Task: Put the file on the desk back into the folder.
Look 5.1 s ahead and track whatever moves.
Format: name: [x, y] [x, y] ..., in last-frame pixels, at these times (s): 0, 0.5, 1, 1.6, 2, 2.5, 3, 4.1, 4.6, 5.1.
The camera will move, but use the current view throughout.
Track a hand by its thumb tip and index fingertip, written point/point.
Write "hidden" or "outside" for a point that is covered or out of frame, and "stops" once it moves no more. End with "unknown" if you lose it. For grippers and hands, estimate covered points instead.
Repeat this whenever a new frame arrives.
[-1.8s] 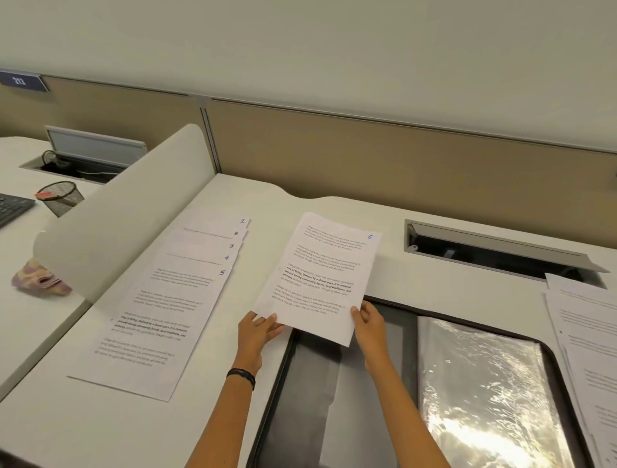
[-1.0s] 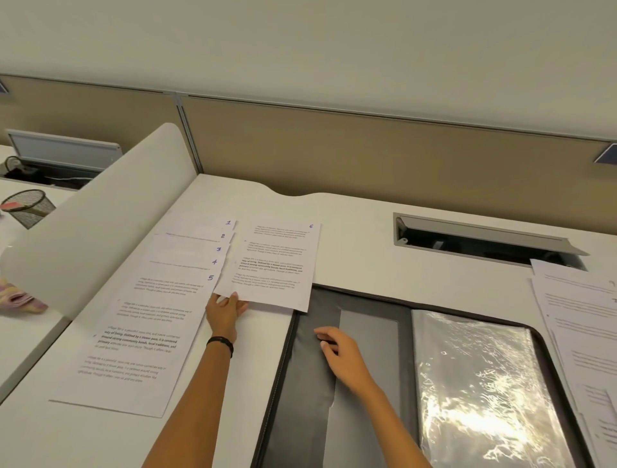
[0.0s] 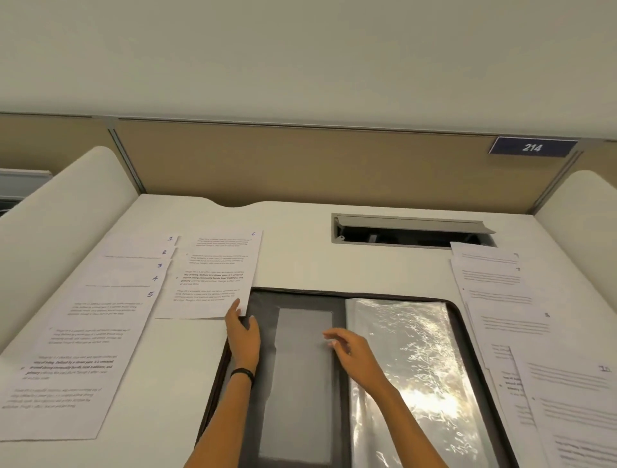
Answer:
printed sheet numbered 7: [490, 275] [490, 275] [490, 275] [490, 275] [490, 275] [490, 275] [490, 275] [493, 290] [481, 273] [453, 260]
left hand: [253, 317]/[239, 301] [337, 320]/[327, 301] [398, 321]/[396, 304] [469, 320]/[469, 302] [474, 315]/[458, 298] [471, 303]/[466, 297] [467, 296]/[466, 301] [467, 286]/[469, 287] [468, 257]/[472, 262] [444, 244]/[445, 248]
right hand: [333, 341]/[323, 332] [408, 347]/[398, 335] [472, 354]/[463, 341] [518, 375]/[522, 355] [530, 373]/[523, 353] [530, 376]/[523, 354] [538, 373]/[524, 353] [497, 360]/[495, 337] [515, 364]/[508, 340] [500, 357]/[499, 337]

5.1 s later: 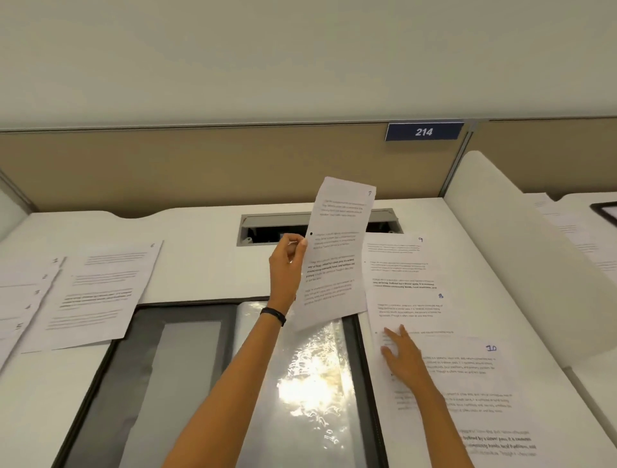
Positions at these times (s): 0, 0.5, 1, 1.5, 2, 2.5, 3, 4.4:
printed sheet numbered 7: [334, 254] [285, 273] [211, 293] [147, 318] [119, 323] [93, 319] [93, 319] [87, 314]
left hand: [304, 241]/[306, 244] [228, 253]/[231, 258] [127, 281]/[132, 287] [67, 316]/[73, 315] [44, 350]/[47, 343] [59, 353]/[60, 335] [91, 346]/[89, 328] [252, 331]/[258, 315]
right hand: [382, 346]/[386, 325] [340, 315]/[361, 291] [248, 335]/[269, 306] [204, 346]/[196, 345] [167, 346]/[160, 344] [131, 336]/[123, 334] [133, 337]/[128, 328] [305, 340]/[290, 337]

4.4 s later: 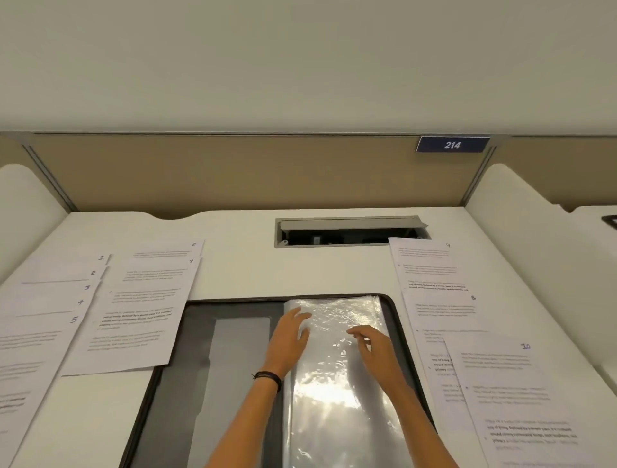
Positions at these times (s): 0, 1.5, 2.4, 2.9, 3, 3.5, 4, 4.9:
printed sheet numbered 8: [439, 328] [439, 328] [442, 331] [443, 338] [440, 334] [419, 308] [376, 307] [304, 316]
left hand: [308, 326]/[311, 312] [441, 348]/[412, 318] [425, 346]/[421, 352] [420, 335]/[418, 339] [420, 325]/[419, 324] [402, 293]/[399, 288] [347, 284]/[346, 289] [253, 312]/[256, 315]
right hand: [359, 335]/[347, 332] [459, 362]/[456, 349] [451, 365]/[454, 350] [460, 362]/[456, 349] [453, 365]/[459, 346] [450, 359]/[454, 340] [406, 325]/[415, 308] [339, 329]/[334, 320]

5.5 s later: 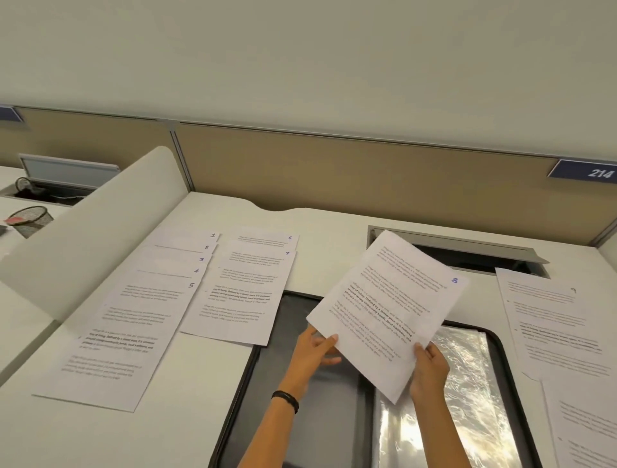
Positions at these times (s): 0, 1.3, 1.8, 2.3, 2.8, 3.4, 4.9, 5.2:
printed sheet numbered 8: [388, 311] [245, 306] [240, 308] [232, 306] stops
printed sheet numbered 9: [554, 326] [554, 326] [554, 326] [554, 326] [554, 326] [554, 326] [510, 327] [482, 331]
left hand: [337, 336]/[334, 322] [211, 346]/[209, 343] [205, 347]/[178, 339] [247, 344]/[224, 325] [349, 351]/[343, 329] [432, 361]/[433, 343] [480, 359]/[476, 336] [476, 359]/[468, 339]
right hand: [413, 347]/[412, 339] [292, 361]/[284, 346] [321, 350]/[313, 343] [374, 355]/[365, 346] [484, 379]/[473, 362] [545, 406]/[542, 388] [516, 355]/[514, 353] [482, 371]/[482, 370]

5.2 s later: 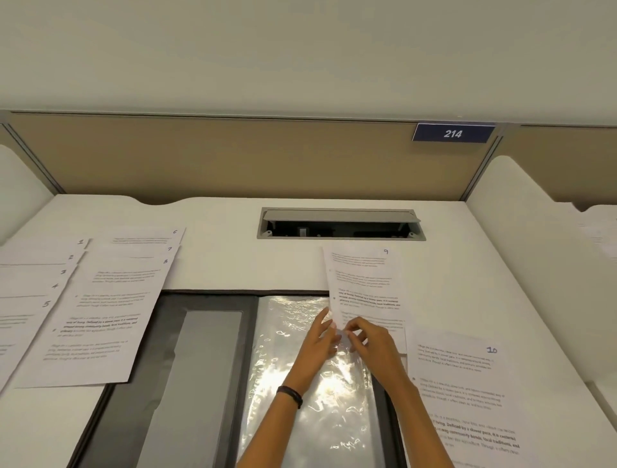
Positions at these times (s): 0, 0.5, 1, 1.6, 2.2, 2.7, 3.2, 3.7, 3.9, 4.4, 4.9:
printed sheet numbered 9: [367, 294] [351, 319] [324, 324] [268, 325] [172, 334] [123, 348] [105, 346] [104, 344] [98, 343] [90, 342] [90, 342]
left hand: [337, 324]/[333, 306] [305, 327]/[313, 319] [274, 338]/[276, 321] [204, 342]/[208, 321] [95, 373]/[95, 351] [26, 391]/[29, 373] [94, 362]/[92, 344] [97, 365]/[97, 347] [100, 359]/[99, 341] [188, 345]/[193, 328] [280, 347]/[287, 331]
right hand: [344, 334]/[343, 333] [312, 357]/[311, 358] [330, 334]/[325, 329] [334, 334]/[339, 321] [211, 349]/[217, 327] [157, 364]/[147, 366] [132, 369]/[125, 358] [205, 336]/[191, 332] [233, 334]/[223, 328] [310, 340]/[300, 329] [398, 369]/[394, 353]

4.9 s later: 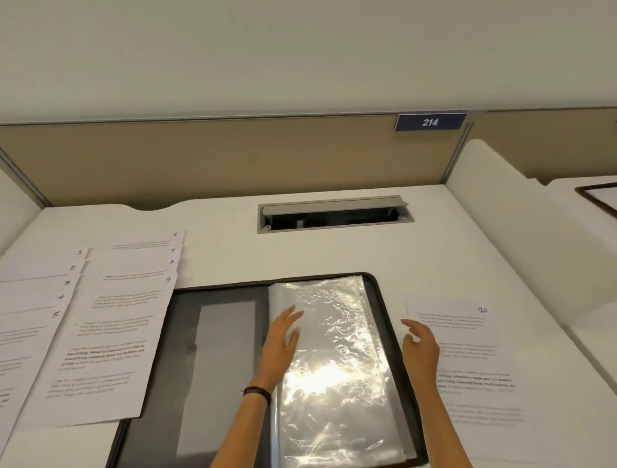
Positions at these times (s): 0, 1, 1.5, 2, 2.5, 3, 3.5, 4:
printed sheet numbered 10: [469, 371] [479, 377] [476, 366] [398, 314] [319, 293] [230, 310] [165, 344] [121, 386]
left hand: [297, 327]/[303, 311] [325, 327]/[337, 318] [376, 328]/[379, 308] [381, 314]/[381, 295] [301, 292]/[304, 281] [209, 281]/[216, 271] [120, 316]/[116, 303] [70, 364]/[68, 355]
right hand: [406, 334]/[400, 321] [431, 374]/[457, 358] [436, 355]/[448, 344] [379, 317]/[383, 297] [306, 312]/[313, 280] [299, 306]/[314, 286] [240, 331]/[238, 325] [196, 364]/[195, 367]

